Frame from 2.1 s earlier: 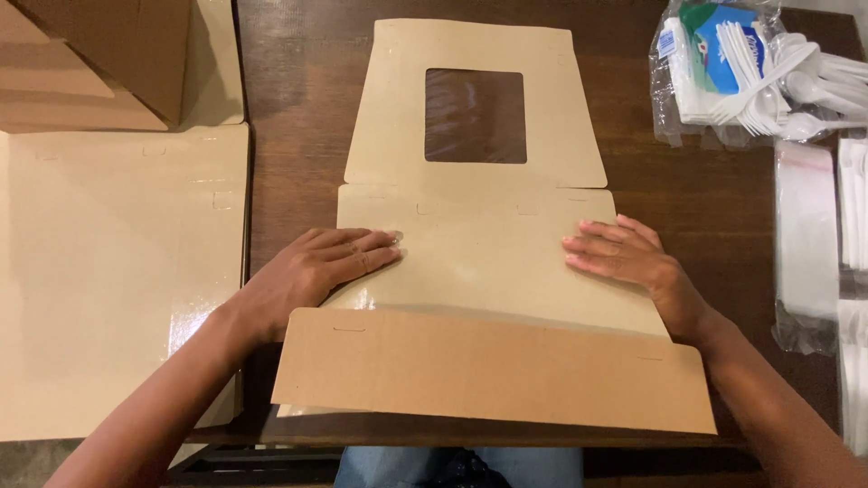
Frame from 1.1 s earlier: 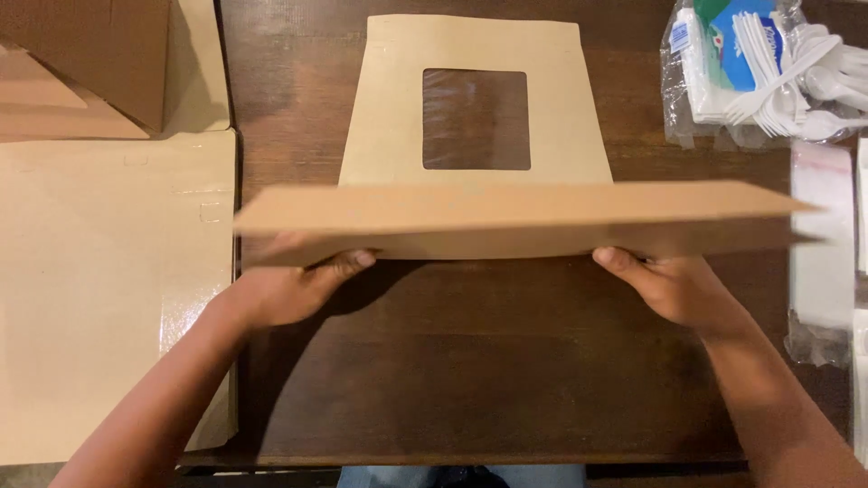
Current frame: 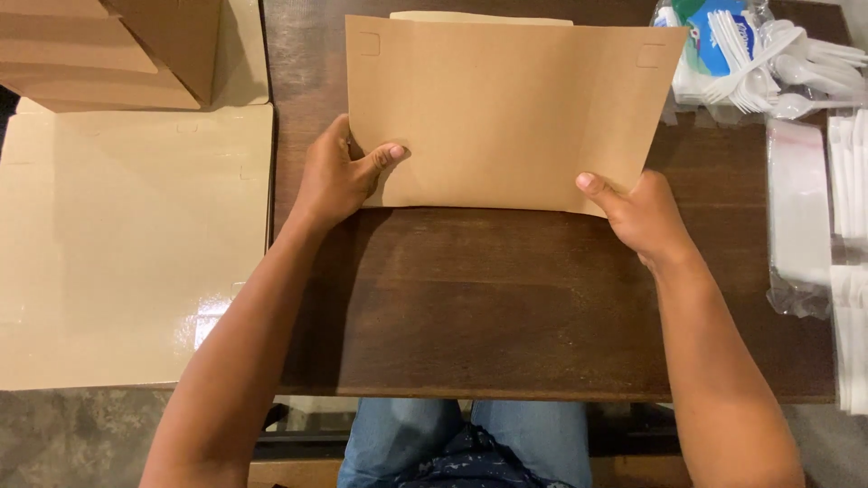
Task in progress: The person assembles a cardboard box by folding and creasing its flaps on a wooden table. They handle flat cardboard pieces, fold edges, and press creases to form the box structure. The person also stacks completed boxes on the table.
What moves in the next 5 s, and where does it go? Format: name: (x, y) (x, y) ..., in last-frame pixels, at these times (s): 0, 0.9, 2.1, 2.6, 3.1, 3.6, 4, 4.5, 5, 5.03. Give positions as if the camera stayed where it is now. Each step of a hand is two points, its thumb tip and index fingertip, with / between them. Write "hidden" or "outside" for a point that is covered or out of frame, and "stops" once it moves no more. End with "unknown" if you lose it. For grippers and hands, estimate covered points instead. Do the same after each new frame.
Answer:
flat brown cardboard box blank with window: (499, 115) (501, 118) (493, 130) stops
left hand: (392, 150)/(364, 150) (406, 151)/(385, 105) (477, 192)/(481, 146) (488, 201)/(503, 163) (505, 200)/(518, 161) (511, 204)/(521, 166) (511, 207)/(518, 170) (493, 205)/(510, 174) (443, 214)/(458, 157) (444, 214)/(457, 157)
right hand: (573, 171)/(584, 174) (572, 174)/(594, 170) (570, 196)/(627, 143) (574, 199)/(602, 155) (582, 199)/(595, 162) (584, 200)/(595, 162) (533, 172)/(544, 135) (515, 215)/(507, 203) stops

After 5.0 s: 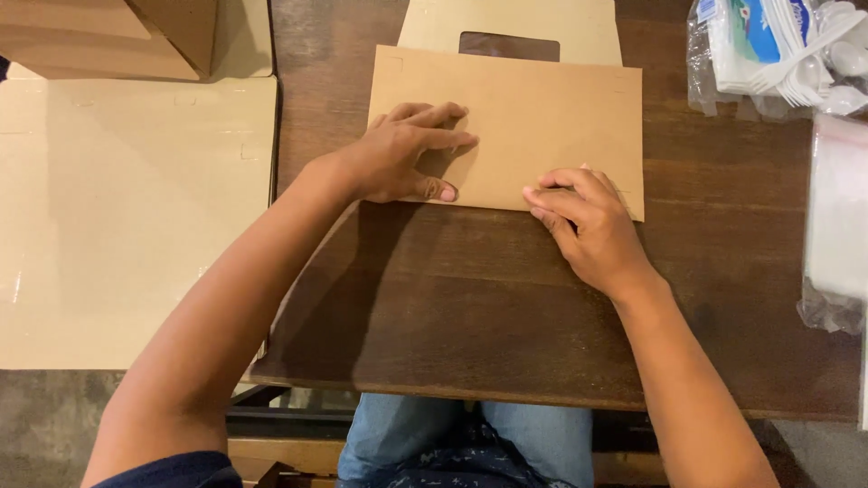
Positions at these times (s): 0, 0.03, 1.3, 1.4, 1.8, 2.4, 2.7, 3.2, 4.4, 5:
left hand: (455, 204)/(473, 142) (455, 204)/(472, 143) (451, 204)/(462, 158) (452, 206)/(463, 161) (467, 199)/(462, 155) (483, 200)/(484, 152) (489, 200)/(494, 157) (499, 204)/(522, 163) (532, 208)/(530, 168) (546, 207)/(557, 164)
right hand: (532, 209)/(524, 201) (532, 209)/(524, 201) (534, 209)/(526, 201) (533, 211)/(526, 201) (532, 207)/(526, 199) (532, 207)/(526, 197) (550, 204)/(540, 188) (611, 196)/(606, 174) stops

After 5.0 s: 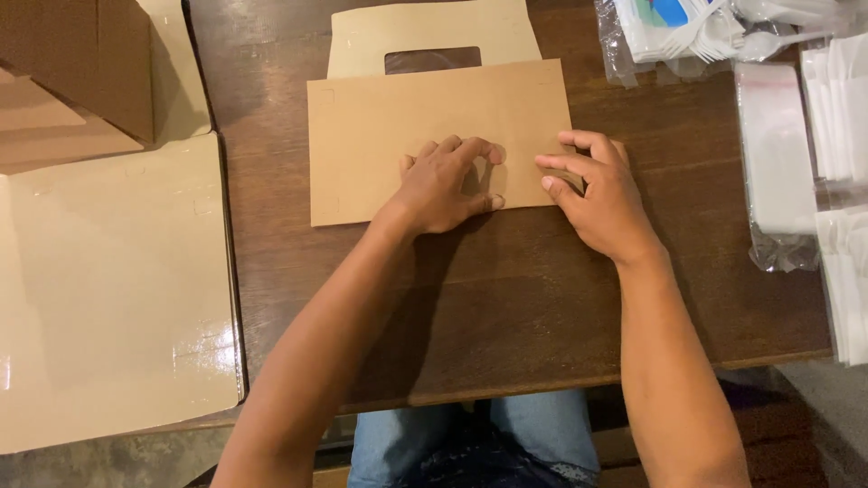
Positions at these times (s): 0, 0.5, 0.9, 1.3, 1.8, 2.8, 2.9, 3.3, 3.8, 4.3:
left hand: (491, 204)/(493, 162) (503, 203)/(493, 165) (506, 203)/(498, 166) (515, 206)/(503, 169) (527, 202)/(503, 173) (357, 210)/(360, 182) stops
right hand: (544, 184)/(539, 165) (545, 184)/(540, 165) (545, 184)/(540, 166) (545, 183)/(539, 164) (545, 184)/(540, 166) (502, 217)/(478, 218) (478, 222)/(454, 223) (397, 234)/(377, 233) (433, 227)/(415, 228) (504, 224)/(485, 222)

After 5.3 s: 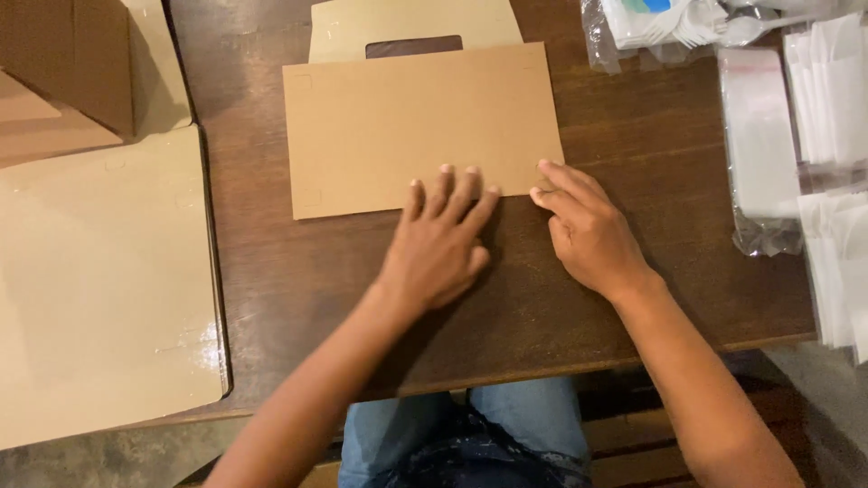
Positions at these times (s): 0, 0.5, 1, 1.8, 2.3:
flat brown cardboard box blank with window: (420, 111) (419, 110) (416, 113) (405, 113) (400, 114)
left hand: (473, 249)/(493, 190) (492, 242)/(503, 191) (416, 254)/(420, 198) (334, 259)/(338, 207) (339, 256)/(331, 208)
right hand: (561, 208)/(533, 194) (553, 207)/(525, 190) (558, 207)/(527, 191) (488, 219)/(461, 200) (377, 229)/(352, 211)

